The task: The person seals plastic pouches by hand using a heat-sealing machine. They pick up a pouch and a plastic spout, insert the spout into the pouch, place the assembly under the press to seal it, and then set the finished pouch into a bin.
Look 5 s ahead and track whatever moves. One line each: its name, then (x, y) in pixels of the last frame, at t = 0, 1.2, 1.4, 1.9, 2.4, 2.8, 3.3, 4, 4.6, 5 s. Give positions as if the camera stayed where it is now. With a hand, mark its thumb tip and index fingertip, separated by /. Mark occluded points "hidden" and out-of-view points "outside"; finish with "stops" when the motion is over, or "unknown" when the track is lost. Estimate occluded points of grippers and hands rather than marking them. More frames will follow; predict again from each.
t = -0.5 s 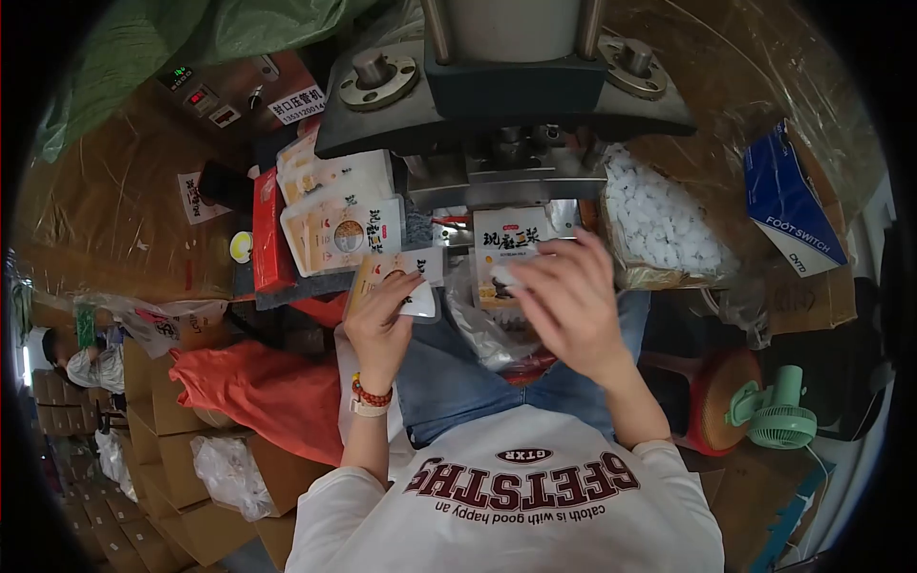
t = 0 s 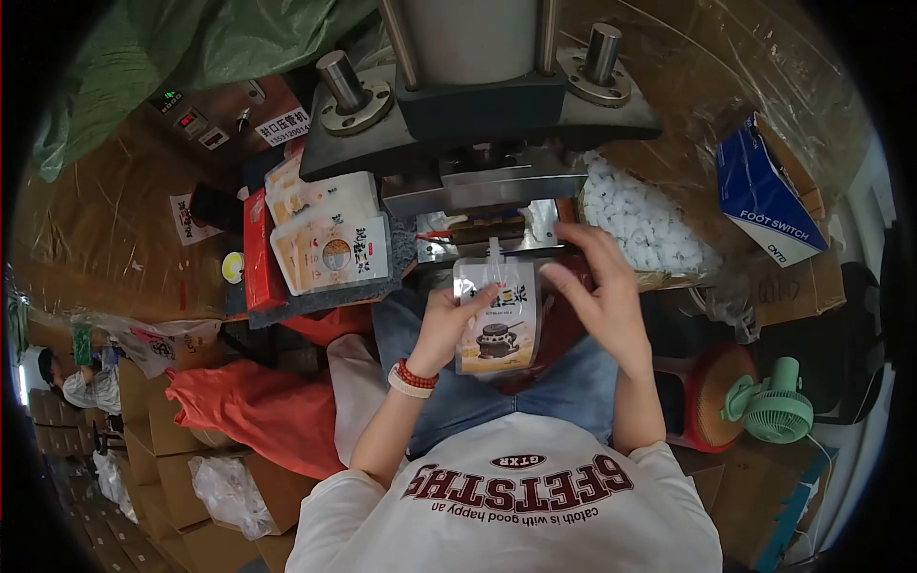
printed plastic pouch: (335, 252) (440, 352) (493, 322) (484, 268) (486, 268) hidden hidden hidden hidden hidden
printed plastic pouch: hidden (322, 245) (322, 245) (322, 245) (376, 292) (457, 310) (493, 276) (491, 257) hidden hidden
printed plastic pouch: hidden hidden hidden hidden (327, 249) (327, 249) (327, 249) (405, 305) (494, 276) (486, 261)
white plastic spout: hidden (464, 321) (492, 253) hidden hidden hidden hidden hidden hidden hidden
white plastic spout: hidden hidden hidden hidden (523, 281) hidden hidden (486, 227) hidden hidden
white plastic spout: hidden hidden hidden hidden hidden hidden hidden (454, 301) (484, 214) (484, 220)
left hand: (492, 292)/(498, 292) (448, 343)/(457, 321) (492, 297)/(494, 292) (457, 241)/(460, 248) (388, 321)/(393, 293) (465, 316)/(465, 311) (479, 245)/(487, 253) (407, 330)/(424, 301) (483, 244)/(491, 253) (365, 259)/(349, 235)
right hand: (552, 268)/(561, 235) (487, 347)/(466, 324) (542, 268)/(549, 231) (598, 226)/(601, 219) (521, 294)/(520, 270) (507, 306)/(491, 276) (602, 239)/(604, 219) (486, 314)/(474, 290) (607, 226)/(610, 216) (611, 231)/(610, 217)

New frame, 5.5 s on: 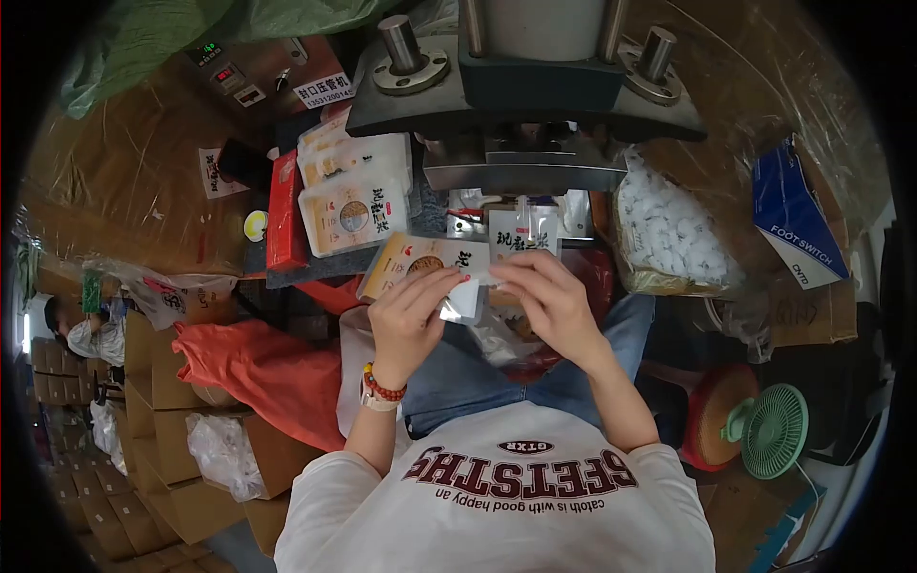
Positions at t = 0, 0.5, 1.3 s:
printed plastic pouch: (427, 275) (526, 268) (522, 248)
printed plastic pouch: (354, 215) (354, 215) (397, 261)
white plastic spout: (487, 276) (524, 206) hidden
left hand: (434, 302)/(457, 272) (515, 236)/(523, 242) (410, 282)/(416, 260)
right hand: (506, 292)/(496, 266) (643, 220)/(649, 198) (561, 261)/(547, 242)

